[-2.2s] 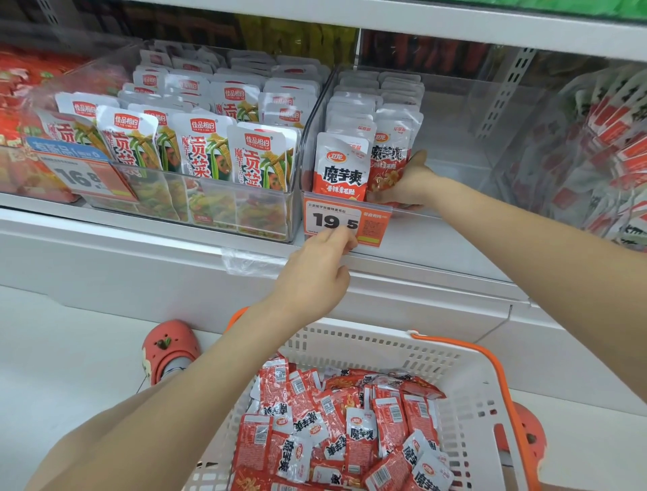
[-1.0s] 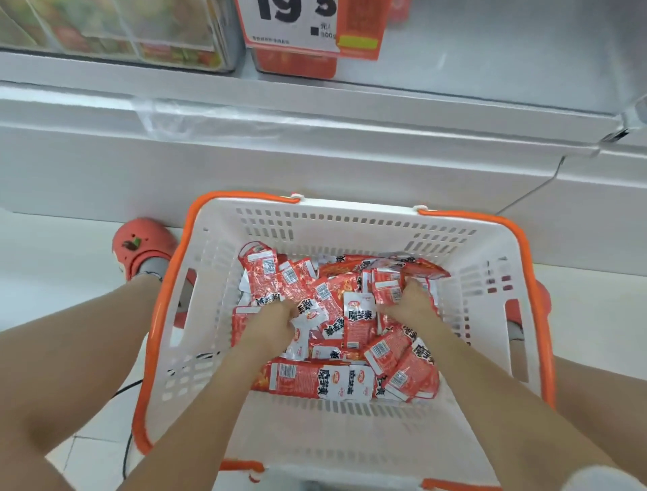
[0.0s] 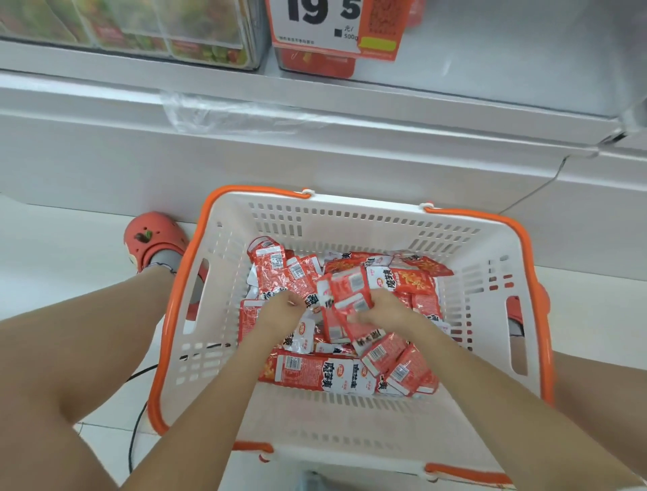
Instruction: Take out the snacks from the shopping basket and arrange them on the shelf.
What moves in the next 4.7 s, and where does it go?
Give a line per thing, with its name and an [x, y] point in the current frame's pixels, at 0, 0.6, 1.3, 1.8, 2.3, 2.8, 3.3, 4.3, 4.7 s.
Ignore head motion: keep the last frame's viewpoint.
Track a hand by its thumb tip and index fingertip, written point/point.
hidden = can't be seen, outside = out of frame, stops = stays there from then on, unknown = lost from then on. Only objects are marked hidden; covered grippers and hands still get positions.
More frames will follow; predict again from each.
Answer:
red and white snack packets: [352, 302] [406, 228] [425, 203] [405, 229] [434, 150] [325, 189] [368, 214] [407, 127] outside
left hand: [301, 305]/[304, 305] [405, 242]/[410, 208] [420, 216]/[400, 192] [416, 275]/[399, 228] [361, 175]/[368, 191] [267, 108]/[397, 125] [411, 231]/[416, 211] [420, 242]/[414, 196] [342, 83]/[338, 25]
right hand: [348, 322]/[348, 311] [398, 214]/[390, 184] [452, 130]/[441, 137] [415, 170]/[414, 135] [556, 35]/[629, 36] [366, 259]/[329, 226] [388, 167]/[436, 31] [395, 172]/[386, 139] outside

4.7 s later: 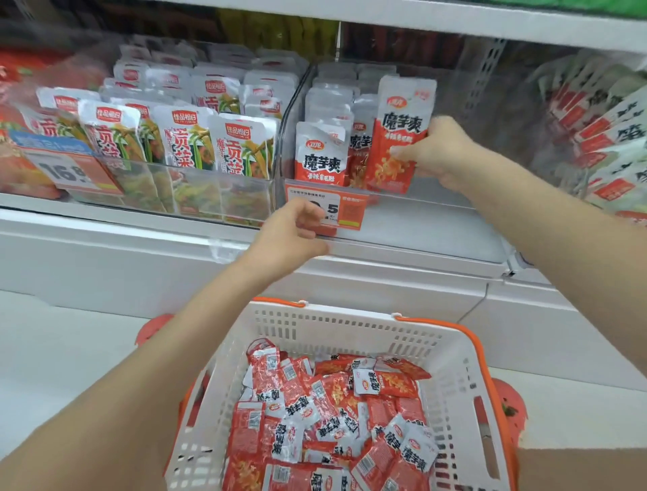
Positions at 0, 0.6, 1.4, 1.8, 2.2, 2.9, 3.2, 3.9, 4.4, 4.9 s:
red and white snack packets: [400, 135] [367, 154] [365, 163] stops
red and white snack packets: hidden hidden hidden hidden [393, 455] [350, 383] [375, 363] [373, 302] [360, 279] [365, 287]
left hand: [328, 243]/[325, 215] [331, 247]/[324, 217] [328, 327]/[334, 314] [287, 407]/[305, 392] [300, 417]/[310, 403] [350, 373]/[347, 385] [380, 355]/[392, 364] [370, 339]/[373, 299] [377, 317]/[371, 287] [382, 331]/[388, 305]
right hand: [386, 155]/[390, 138] [357, 166]/[378, 155] [379, 270]/[369, 257] [394, 433]/[376, 402] [414, 463]/[402, 455] [376, 404]/[366, 397] [397, 352]/[381, 355] [364, 312]/[370, 293] [362, 296]/[357, 269] [351, 292]/[361, 272]

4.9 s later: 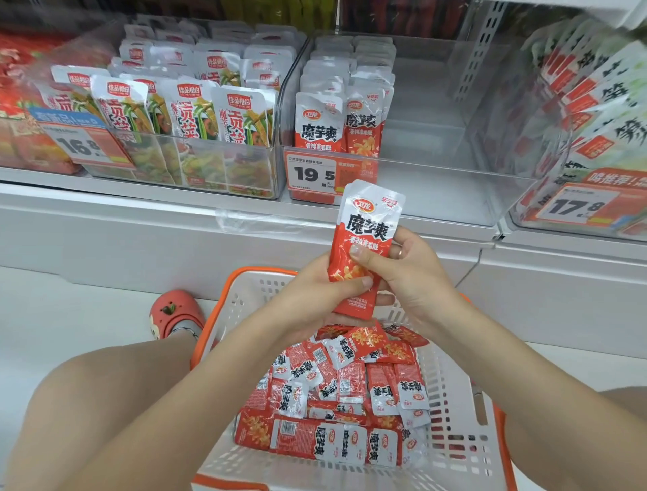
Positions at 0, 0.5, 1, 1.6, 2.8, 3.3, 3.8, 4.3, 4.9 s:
red and white snack packets: [362, 249] [444, 84] [358, 148] [365, 156] stops
red and white snack packets: hidden hidden hidden hidden hidden [319, 336] [323, 270] [339, 248] [356, 263]
left hand: [375, 283]/[381, 259] [340, 235]/[341, 211] [338, 226]/[345, 205] [336, 285]/[342, 274] [291, 346]/[308, 333] [303, 333]/[298, 323] [322, 268]/[325, 264] [309, 235]/[312, 227] [341, 239]/[367, 259]
right hand: [347, 249]/[356, 231] [427, 100]/[446, 81] [351, 156]/[368, 146] [397, 213]/[383, 205] [309, 357]/[318, 344] [345, 353]/[342, 340] [323, 289]/[329, 275] [376, 262]/[371, 236] [370, 241]/[372, 221]

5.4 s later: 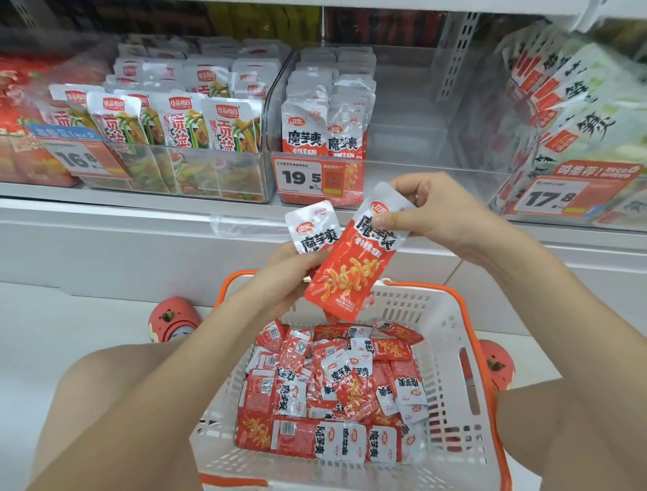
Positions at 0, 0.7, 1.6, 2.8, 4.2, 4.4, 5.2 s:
red and white snack packets: [349, 255] [331, 285] [340, 219] [344, 145] [350, 154] stops
left hand: [335, 253]/[340, 249] [365, 275]/[372, 266] [351, 260]/[350, 245] [319, 228]/[320, 208] [316, 317]/[321, 303] [297, 343]/[306, 332] [298, 361]/[306, 356]
right hand: [367, 224]/[366, 209] [331, 255]/[312, 207] [343, 213]/[343, 191] [339, 170]/[349, 156] [369, 224]/[356, 218] [362, 327]/[344, 318] [346, 388]/[358, 378]

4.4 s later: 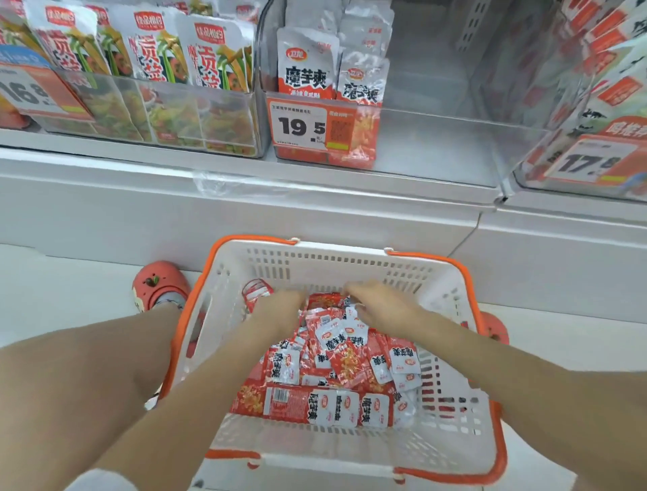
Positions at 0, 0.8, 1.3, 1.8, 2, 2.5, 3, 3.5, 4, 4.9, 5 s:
red and white snack packets: hidden [337, 348] [359, 258] [352, 215] [367, 221] [363, 206] [392, 114] [359, 98] stops
left hand: [291, 315]/[301, 303] [291, 331]/[300, 326] [374, 278]/[372, 271] [323, 224]/[338, 196] [379, 198]/[388, 228] [379, 257]/[386, 231] [382, 193]/[379, 195] [346, 171]/[342, 168] [337, 210]/[341, 205] [300, 332]/[309, 333] [304, 333]/[313, 337]
right hand: [361, 300]/[342, 290] [341, 358]/[353, 349] [361, 243]/[355, 246] [409, 201]/[405, 199] [371, 199]/[379, 195] [372, 158]/[372, 169] [374, 121]/[380, 101] [348, 105]/[347, 96] [374, 104]/[393, 103] [374, 347]/[374, 308] [371, 350]/[373, 306]

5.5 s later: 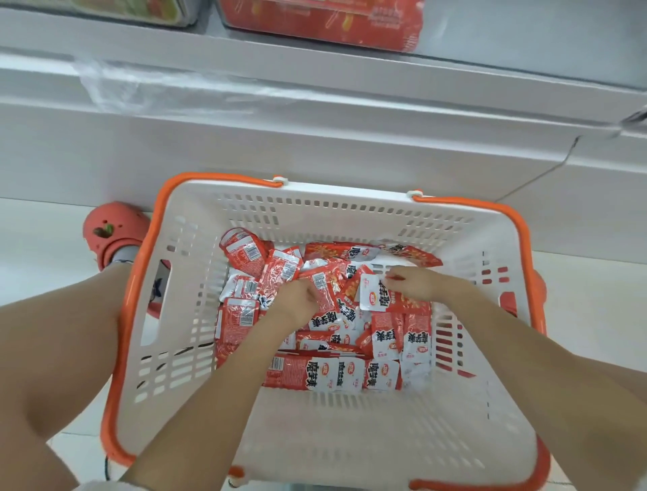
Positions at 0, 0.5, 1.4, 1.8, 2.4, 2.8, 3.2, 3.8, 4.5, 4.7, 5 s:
red and white snack packets: [389, 294] [383, 266] [403, 204] [424, 178] [381, 212] [376, 178] [405, 143] outside outside stops
left hand: [311, 300]/[318, 300] [363, 285]/[356, 267] [361, 256]/[394, 224] [310, 200]/[344, 173] [378, 199]/[427, 190] [417, 284]/[397, 187] [432, 253]/[436, 198] [305, 48]/outside [319, 136]/[340, 130] [317, 249]/[331, 249] [296, 301]/[312, 300]
right hand: [381, 282]/[386, 279] [388, 258]/[387, 261] [492, 182]/[480, 164] [527, 140]/[511, 135] [419, 182]/[423, 179] [456, 99]/[485, 105] [457, 142]/[465, 47] outside outside [390, 233]/[371, 228] [419, 290]/[393, 261]

